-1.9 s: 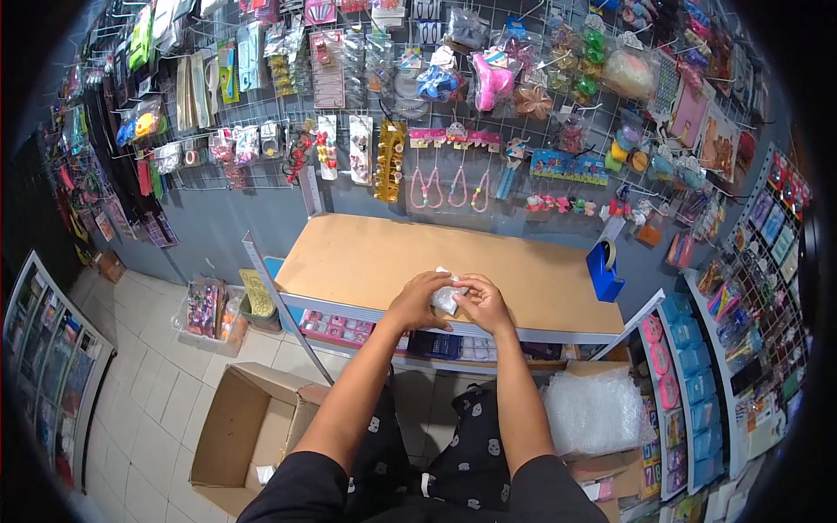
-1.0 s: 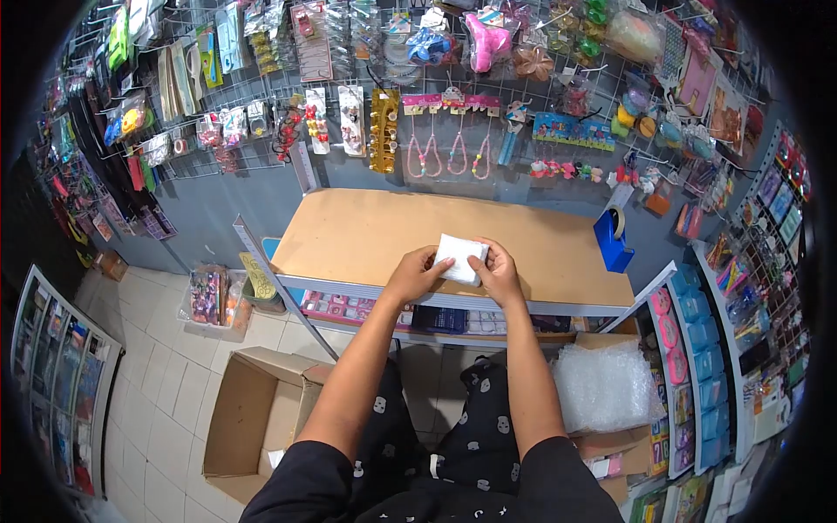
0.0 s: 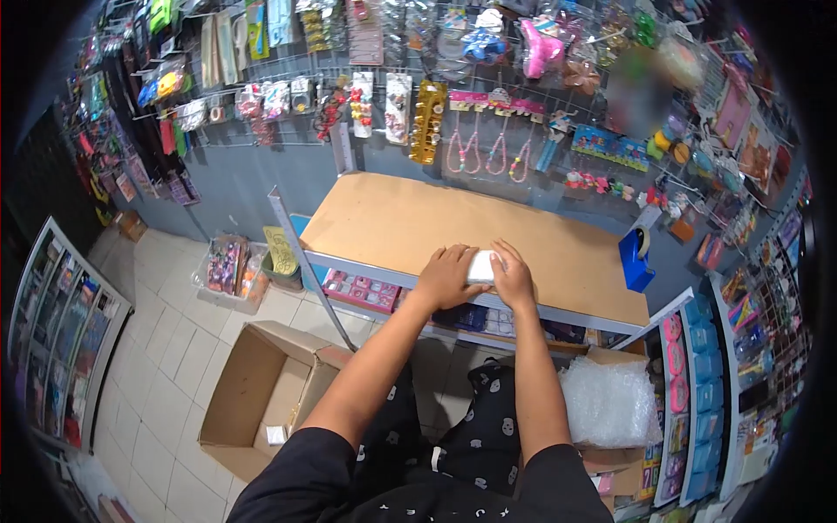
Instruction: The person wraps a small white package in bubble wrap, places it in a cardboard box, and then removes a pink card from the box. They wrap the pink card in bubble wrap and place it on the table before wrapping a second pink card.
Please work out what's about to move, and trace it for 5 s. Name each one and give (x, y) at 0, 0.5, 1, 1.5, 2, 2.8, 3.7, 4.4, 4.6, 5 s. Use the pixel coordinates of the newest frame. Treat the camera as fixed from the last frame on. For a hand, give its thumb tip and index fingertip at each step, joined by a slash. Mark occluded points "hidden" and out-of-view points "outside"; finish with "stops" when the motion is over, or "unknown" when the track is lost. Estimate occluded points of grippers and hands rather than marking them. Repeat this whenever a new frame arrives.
small white bubble-wrapped package: (480, 267) (378, 333) (247, 430) (262, 447) (268, 456) (268, 456) hidden hidden hidden hidden
left hand: (484, 287)/(475, 248) (387, 352)/(365, 320) (259, 435)/(239, 436) (277, 453)/(247, 452) (291, 409)/(265, 397) (453, 275)/(452, 266) (462, 253)/(453, 240) (459, 252)/(451, 239) stops
right hand: (493, 255)/(492, 244) (491, 258)/(492, 255) (486, 263)/(492, 259) (490, 261)/(495, 257) (486, 264)/(491, 261) (484, 268)/(487, 266) (522, 267)/(522, 267) (526, 321)/(532, 311) (515, 381)/(520, 371) (514, 430)/(520, 424)

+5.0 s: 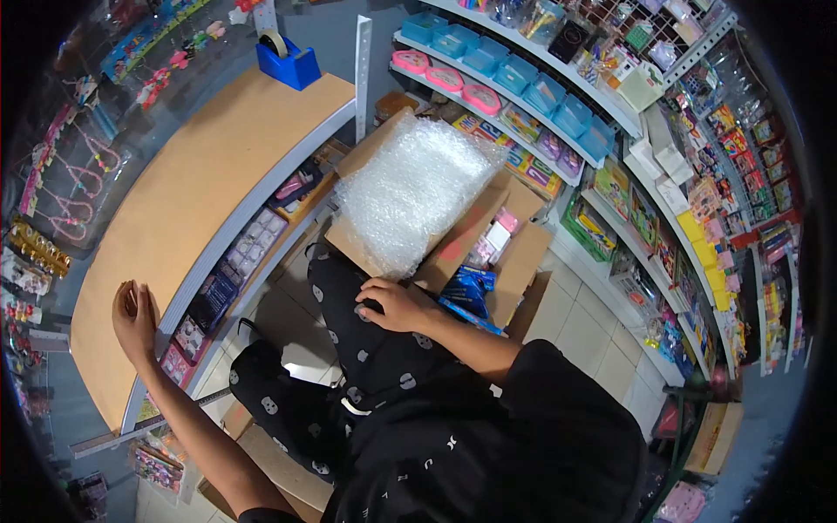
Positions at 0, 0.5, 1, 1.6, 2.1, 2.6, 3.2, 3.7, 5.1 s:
pink and white card pack: hidden hidden hidden hidden hidden hidden hidden (491, 244) (240, 230)
right hand: (363, 311)/(360, 299) (416, 307)/(415, 303) (475, 265)/(475, 263) (468, 269)/(470, 269) (477, 254)/(476, 256) (473, 250)/(484, 252) (473, 252)/(486, 250) (482, 249)/(493, 246) (253, 225)/(256, 211)

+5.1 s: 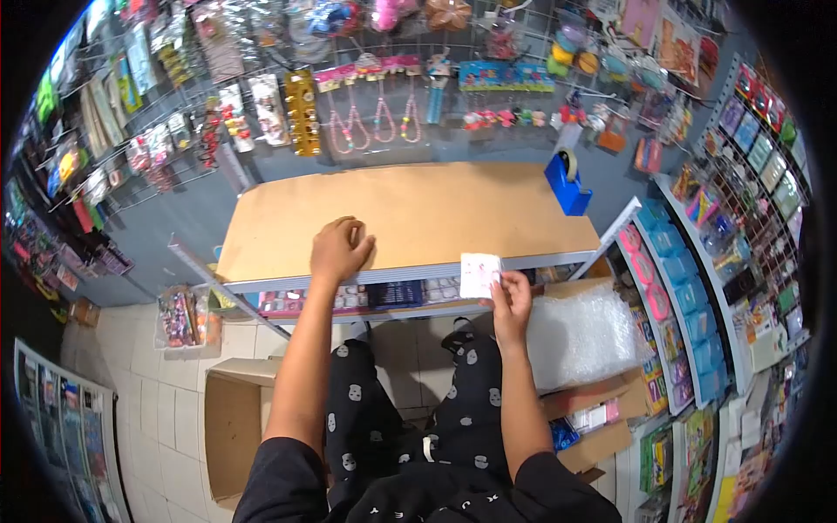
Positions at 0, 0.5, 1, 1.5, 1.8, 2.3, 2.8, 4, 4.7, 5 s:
pink and white card pack: (480, 276) (418, 237) (420, 233) (427, 208) stops
left hand: (370, 237)/(359, 227) (370, 237)/(357, 225) (370, 237)/(357, 226) (370, 237)/(358, 226) (371, 236)/(360, 227) (371, 236)/(358, 227) (371, 237)/(359, 228) (371, 236)/(359, 226) (405, 268)/(405, 266) (520, 386)/(529, 363)
right hand: (494, 282)/(500, 274) (432, 257)/(439, 249) (417, 250)/(420, 230) (426, 220)/(433, 206) (427, 220)/(434, 203) (438, 213)/(444, 208) (443, 227)/(448, 220) (543, 345)/(555, 330) (535, 346)/(564, 336) (542, 347)/(561, 336)

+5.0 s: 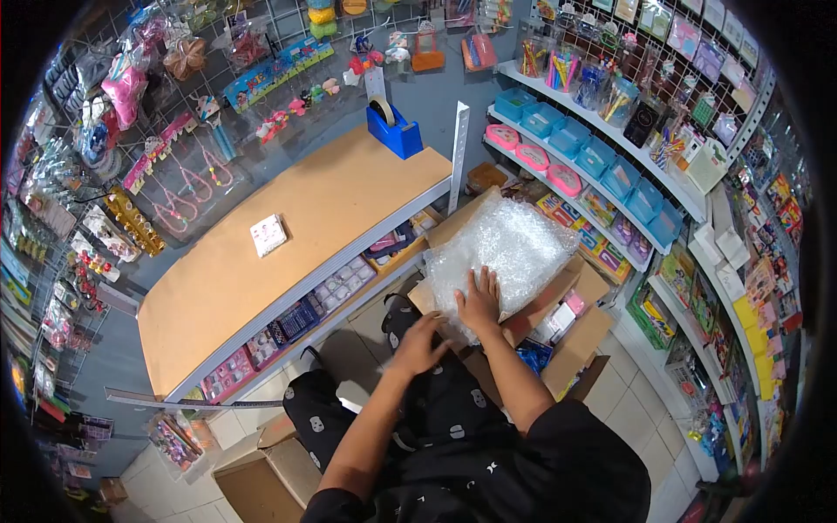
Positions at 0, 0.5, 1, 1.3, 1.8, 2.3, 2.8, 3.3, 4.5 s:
clear bubble wrap sheet: (500, 259) (499, 259) (494, 263) (493, 261) (510, 252) (525, 244) (529, 234) (519, 239) (455, 281)
left hand: (449, 344)/(445, 318) (469, 342)/(459, 309) (467, 340)/(445, 302) (461, 312)/(442, 313) (464, 296)/(450, 299) (459, 289)/(432, 284) (489, 297)/(476, 256) (467, 300)/(428, 293) (416, 288)/(425, 273)
right hand: (457, 291)/(471, 270) (473, 276)/(474, 270) (521, 253)/(515, 245) (533, 253)/(526, 241) (574, 224)/(566, 210) (598, 200)/(590, 185) (586, 181)/(578, 176) (584, 205)/(576, 193) (475, 277)/(475, 253)

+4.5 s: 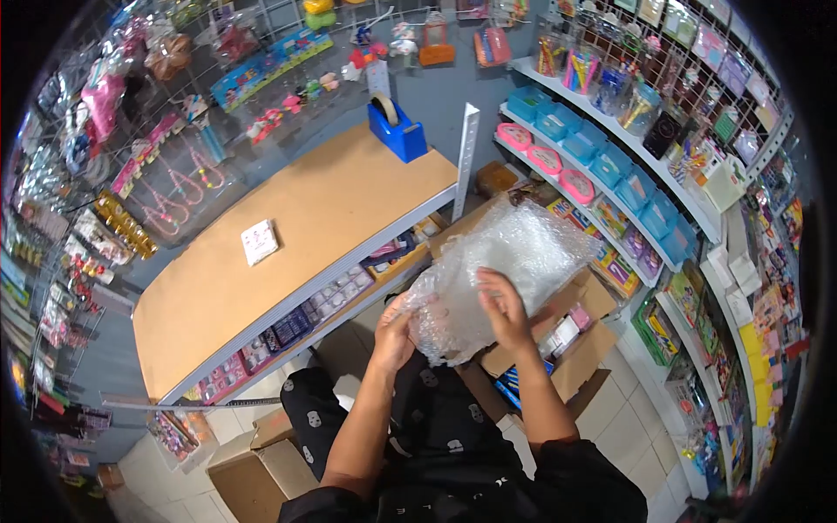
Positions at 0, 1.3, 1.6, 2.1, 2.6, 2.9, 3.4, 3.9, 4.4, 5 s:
pink and white card pack: (259, 242) (261, 240) (312, 215) stops
clear bubble wrap sheet: (454, 303) (284, 362) (273, 364) (264, 331) (255, 279) (255, 290) (250, 268) (252, 264) stops
left hand: (413, 307)/(422, 289) (244, 374)/(250, 365) (250, 373)/(256, 363) (224, 341)/(230, 327) (199, 289)/(202, 279) (217, 299)/(202, 283) (238, 287)/(229, 271) (236, 300)/(226, 282) stops
right hand: (476, 300)/(478, 272) (261, 260)/(252, 230) (314, 236)/(306, 209) (282, 301)/(270, 259) (268, 230)/(265, 205) (255, 270)/(245, 243) (258, 288)/(252, 262) (263, 284)/(258, 258) (306, 313)/(311, 309) (470, 283)/(479, 265)

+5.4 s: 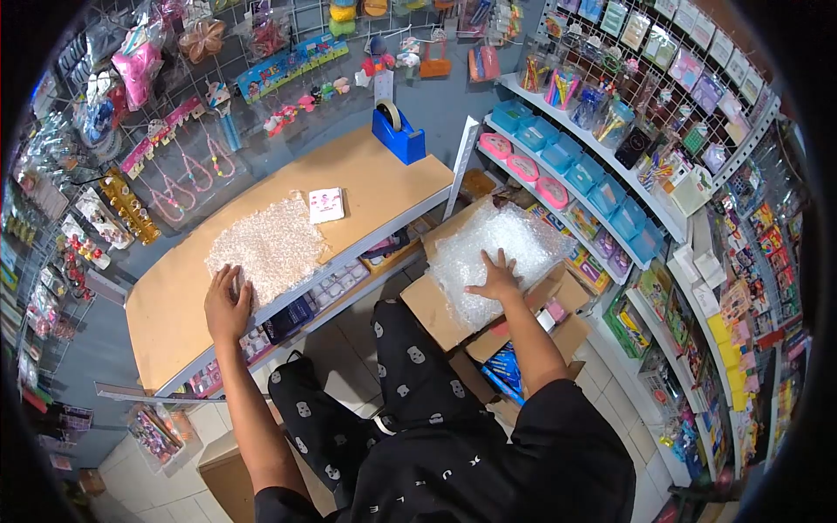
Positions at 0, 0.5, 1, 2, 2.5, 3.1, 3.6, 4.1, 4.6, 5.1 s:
pink and white card pack: (326, 205) (326, 205) (326, 205) (326, 205) (326, 205) (326, 205) (326, 205) (314, 202) (257, 251) (252, 254)
right hand: (466, 294)/(484, 251) (451, 288)/(471, 255) (360, 401)/(357, 396) (361, 400)/(362, 399) (370, 421)/(369, 418) (371, 417)/(368, 413) (326, 269)/(328, 263) (313, 225)/(313, 193) (268, 266)/(259, 233) (284, 231)/(290, 213)

